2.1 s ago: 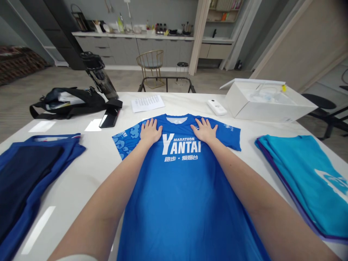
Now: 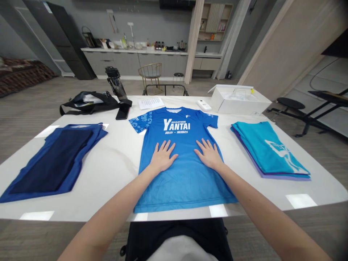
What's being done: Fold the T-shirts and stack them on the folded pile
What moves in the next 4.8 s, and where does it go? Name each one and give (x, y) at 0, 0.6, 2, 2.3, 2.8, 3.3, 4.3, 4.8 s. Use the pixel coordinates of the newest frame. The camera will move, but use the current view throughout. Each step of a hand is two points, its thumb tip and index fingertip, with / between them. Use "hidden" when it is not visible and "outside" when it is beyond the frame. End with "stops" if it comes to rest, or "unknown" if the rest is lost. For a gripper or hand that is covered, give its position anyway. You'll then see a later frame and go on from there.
left hand: (177, 154)/(175, 144) (169, 177)/(169, 161) (167, 195)/(167, 177) (159, 158)/(156, 146) (154, 118)/(148, 116) (154, 117)/(147, 115) (178, 126)/(176, 120) (182, 153)/(180, 143)
right hand: (195, 149)/(197, 141) (201, 167)/(200, 155) (206, 191)/(206, 174) (203, 156)/(205, 147) (201, 116)/(204, 114) (198, 115)/(204, 114) (178, 125)/(178, 120) (182, 147)/(183, 138)

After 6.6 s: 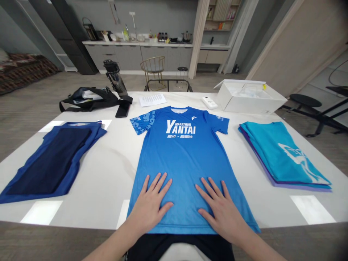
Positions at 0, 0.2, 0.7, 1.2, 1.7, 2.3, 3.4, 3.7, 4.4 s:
blue Yantai Marathon T-shirt: (182, 155) (182, 155) (182, 155) (182, 155) (182, 155) (182, 156) (180, 151) (176, 154) (173, 150)
left hand: (171, 203)/(173, 181) (172, 213)/(175, 187) (169, 175)/(171, 158) (163, 123)/(157, 116) (159, 120)/(152, 116) (178, 111)/(179, 108) (178, 102)/(178, 103) (173, 122)/(167, 125) (170, 113)/(168, 114)

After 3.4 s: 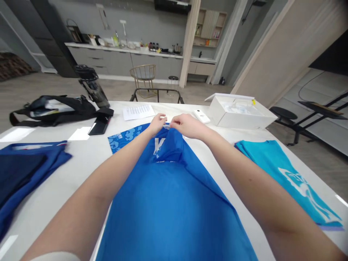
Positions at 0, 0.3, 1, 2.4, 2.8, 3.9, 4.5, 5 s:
blue Yantai Marathon T-shirt: (170, 185) (165, 183) (161, 179) (153, 194) (155, 196) (151, 209) (154, 205) (154, 200)
left hand: (167, 118)/(167, 118) (161, 143)/(154, 145) (157, 133)/(155, 133) (133, 147)/(138, 151) (160, 191)/(167, 184) outside outside outside
right hand: (172, 125)/(173, 130) (175, 127)/(169, 122) (180, 119)/(180, 119) (169, 163)/(168, 162) (180, 207)/(180, 200) outside outside outside

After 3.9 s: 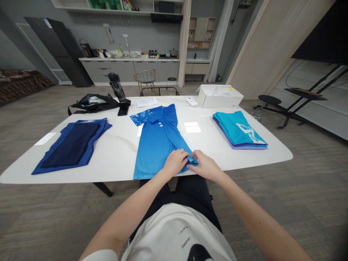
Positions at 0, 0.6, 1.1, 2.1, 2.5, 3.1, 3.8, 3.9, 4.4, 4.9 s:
left hand: (186, 158)/(189, 157) (173, 165)/(175, 165) (169, 174)/(171, 175) (158, 126)/(159, 125) (150, 111)/(148, 111) (149, 110)/(147, 111) (135, 114)/(132, 116) (136, 112)/(133, 115) (163, 100)/(163, 104) (161, 109)/(161, 109)
right hand: (189, 164)/(191, 159) (196, 166)/(190, 164) (192, 175)/(190, 174) (175, 127)/(175, 128) (173, 108)/(174, 105) (175, 105)/(176, 106) (153, 107)/(153, 108) (154, 107)/(154, 108) (173, 104)/(174, 107) (173, 117)/(176, 118)

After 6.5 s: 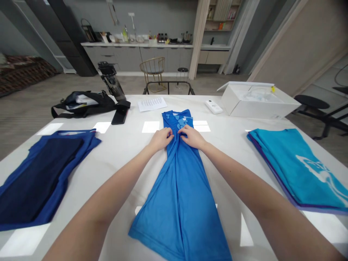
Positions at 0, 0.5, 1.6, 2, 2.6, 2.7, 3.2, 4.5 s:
blue Yantai Marathon T-shirt: (182, 168) (182, 175) (182, 192) (182, 197) (184, 199) (185, 196) (187, 203) (185, 174)
left hand: (173, 136)/(173, 136) (168, 171)/(167, 168) (154, 251)/(159, 227) outside outside outside outside (170, 138)/(167, 134)
right hand: (182, 136)/(178, 133) (177, 161)/(174, 160) (168, 199)/(162, 193) (182, 239)/(179, 226) outside/(199, 258) outside/(196, 256) outside/(206, 259) (193, 132)/(195, 130)

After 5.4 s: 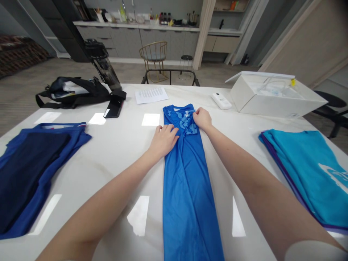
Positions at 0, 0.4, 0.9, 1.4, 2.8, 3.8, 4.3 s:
blue Yantai Marathon T-shirt: (186, 167) (185, 164) (184, 159) (185, 168) (187, 179) (187, 190) (188, 191)
left hand: (177, 136)/(177, 131) (171, 116)/(166, 111) (168, 109)/(167, 101) (174, 128)/(176, 125) (195, 232)/(189, 204) outside outside
right hand: (196, 113)/(195, 113) (190, 110)/(195, 110) (191, 106)/(194, 104) (185, 127)/(184, 123) (188, 172)/(187, 166) outside/(204, 252) outside

